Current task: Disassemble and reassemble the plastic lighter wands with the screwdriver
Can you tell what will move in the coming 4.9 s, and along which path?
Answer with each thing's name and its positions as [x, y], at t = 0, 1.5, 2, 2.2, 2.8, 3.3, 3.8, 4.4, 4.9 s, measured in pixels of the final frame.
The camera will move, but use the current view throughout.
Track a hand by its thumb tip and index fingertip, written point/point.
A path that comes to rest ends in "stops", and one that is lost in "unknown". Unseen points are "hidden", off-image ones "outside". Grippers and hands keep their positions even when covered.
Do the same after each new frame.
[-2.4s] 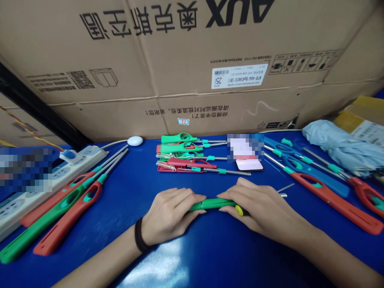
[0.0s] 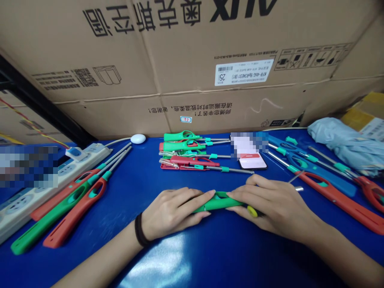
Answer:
green lighter wand: [223, 201] [212, 192] [210, 193] [209, 191] [210, 192] [209, 194] [210, 193] [210, 195] [210, 197]
black and yellow screwdriver: [259, 208] [266, 197] [265, 200] [266, 200] [268, 198] [269, 200] [271, 200] [270, 204] [259, 204]
left hand: [206, 212]/[214, 194] [190, 198]/[202, 186] [186, 197]/[198, 185] [187, 196]/[197, 183] [186, 197]/[199, 184] [185, 199]/[199, 187] [187, 197]/[199, 184] [187, 199]/[200, 186] [190, 202]/[198, 192]
right hand: [235, 205]/[230, 200] [242, 197]/[231, 191] [241, 202]/[230, 195] [241, 203]/[232, 197] [240, 204]/[233, 197] [241, 205]/[234, 198] [241, 208]/[234, 198] [242, 211]/[235, 202] [237, 202]/[231, 200]

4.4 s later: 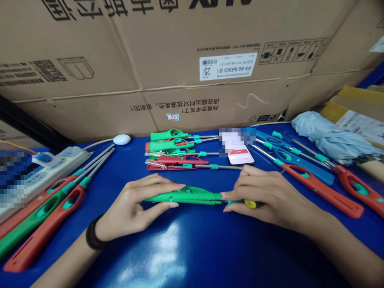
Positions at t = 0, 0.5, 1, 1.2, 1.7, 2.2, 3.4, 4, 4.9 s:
green lighter wand: [197, 196] [198, 198] [194, 202] [194, 200] [195, 205] [206, 190] [195, 205] [195, 198] [197, 194]
black and yellow screwdriver: [257, 201] [247, 201] [240, 204] [241, 204] [238, 207] [245, 191] [255, 194] [245, 201] [239, 207]
left hand: [173, 202]/[186, 188] [176, 205]/[185, 193] [204, 210]/[207, 195] [207, 208]/[208, 197] [206, 212]/[210, 201] [191, 199]/[194, 188] [194, 201]/[176, 217] [194, 205]/[190, 196] [201, 208]/[193, 186]
right hand: [230, 210]/[223, 201] [225, 201]/[220, 199] [221, 206]/[217, 205] [219, 206]/[215, 204] [216, 211]/[213, 204] [226, 192]/[222, 190] [232, 191]/[224, 187] [223, 199]/[215, 191] [220, 201]/[214, 195]

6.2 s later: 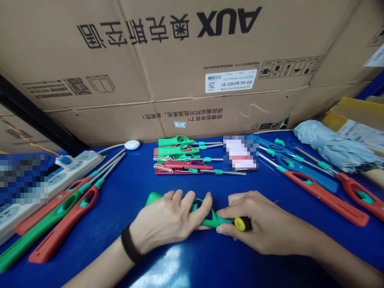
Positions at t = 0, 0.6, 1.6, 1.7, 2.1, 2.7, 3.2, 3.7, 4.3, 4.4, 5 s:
green lighter wand: [203, 214] [211, 194] [227, 202] [226, 203] [224, 203] [224, 203] [222, 202] [217, 205] [213, 204] stops
black and yellow screwdriver: [247, 222] [250, 204] [247, 195] [246, 196] [245, 198] [245, 198] [255, 164] [187, 165] [183, 176] [183, 176] [173, 178]
tiny metal screw: hidden hidden [186, 196] [187, 201] [187, 203] [187, 206] stops
left hand: [206, 221]/[208, 196] [159, 190]/[164, 185] [183, 195]/[184, 197] [184, 198]/[185, 201] [179, 208]/[181, 212] [184, 211]/[186, 211] [193, 224]/[194, 202] [183, 225]/[189, 207] [187, 227]/[185, 201] stops
right hand: [219, 227]/[232, 234] [227, 206]/[225, 207] [244, 198]/[227, 192] [240, 204]/[225, 194] [227, 211]/[221, 197] [227, 210]/[221, 196] [237, 170]/[229, 154] [180, 157]/[178, 150] [174, 173]/[175, 165] [172, 173]/[173, 165] [173, 167]/[160, 165]

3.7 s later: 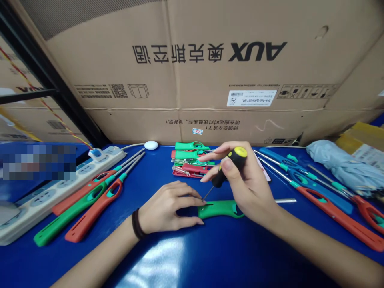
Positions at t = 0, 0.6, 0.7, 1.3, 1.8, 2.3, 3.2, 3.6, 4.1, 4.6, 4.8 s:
black and yellow screwdriver: [227, 168] [217, 177] [216, 177] [209, 178] [206, 184] [207, 187] [205, 208] [205, 187] [207, 184] [209, 175] [199, 176]
left hand: [203, 224]/[208, 208] [205, 227]/[203, 203] [206, 226]/[203, 204] [205, 226]/[203, 205] [206, 225]/[203, 205] [209, 228]/[205, 209] [204, 221]/[210, 194] [207, 219]/[202, 210] [202, 213]/[198, 206] [197, 213]/[196, 205] [197, 212]/[197, 203]
right hand: [222, 160]/[218, 154] [209, 173]/[208, 167] [208, 173]/[207, 167] [211, 169]/[197, 166] [201, 182]/[196, 178] [198, 188]/[195, 180] [185, 231]/[204, 201] [208, 160]/[190, 180] [214, 164]/[197, 176] [219, 160]/[199, 174] [199, 173]/[198, 171]

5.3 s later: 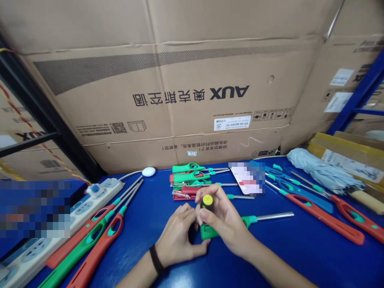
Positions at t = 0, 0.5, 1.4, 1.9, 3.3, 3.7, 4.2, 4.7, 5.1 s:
green lighter wand: [234, 226] [235, 227] [237, 229] [240, 233] [243, 241] [243, 246] [225, 234] [230, 257] [229, 260]
black and yellow screwdriver: [207, 208] [212, 214] [209, 206] [204, 210] [274, 179] [264, 178] [254, 218] [262, 233] [259, 235]
left hand: [204, 240]/[201, 230] [204, 240]/[202, 227] [205, 242]/[203, 230] [208, 245]/[203, 233] [209, 256]/[202, 236] [241, 283]/[238, 245] [217, 247]/[222, 245] [212, 267]/[224, 265] [213, 275]/[222, 272]
right hand: [205, 209]/[204, 201] [211, 212]/[205, 207] [212, 204]/[204, 202] [210, 199]/[196, 204] [273, 170]/[301, 174] [257, 176]/[261, 169] [243, 229]/[239, 220] [252, 257]/[262, 258] [248, 262]/[256, 260]

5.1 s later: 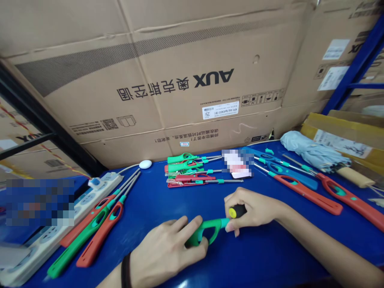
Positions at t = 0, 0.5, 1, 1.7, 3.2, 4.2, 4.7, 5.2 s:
green lighter wand: [208, 231] [198, 233] [134, 231] [126, 210] [135, 200] stops
black and yellow screwdriver: [239, 211] [249, 177] [237, 192] [232, 198] [238, 196] [237, 197] [238, 195] [238, 192]
open red lighter wand body: [191, 182] [191, 182] [191, 182] [191, 182] [220, 214] stops
red lighter casing cover: [188, 178] [188, 178] [188, 178] [188, 178] [221, 206] [218, 184] stops
clear lighter fuel tank: [175, 182] [175, 182] [175, 182] [175, 182] [199, 213] [198, 213] [190, 199] [189, 199]
left hand: [196, 244]/[205, 242] [192, 248]/[197, 247] [143, 222]/[138, 239] [148, 185]/[144, 180] [199, 219]/[197, 211] [195, 214]/[198, 211] [187, 199]/[186, 202] [189, 199]/[188, 194]
right hand: [226, 233]/[236, 232] [234, 179]/[238, 181] [223, 188]/[231, 196] [218, 196]/[228, 203] [230, 218]/[228, 202] [223, 204]/[223, 202] [224, 201]/[225, 200] [224, 195]/[223, 195]

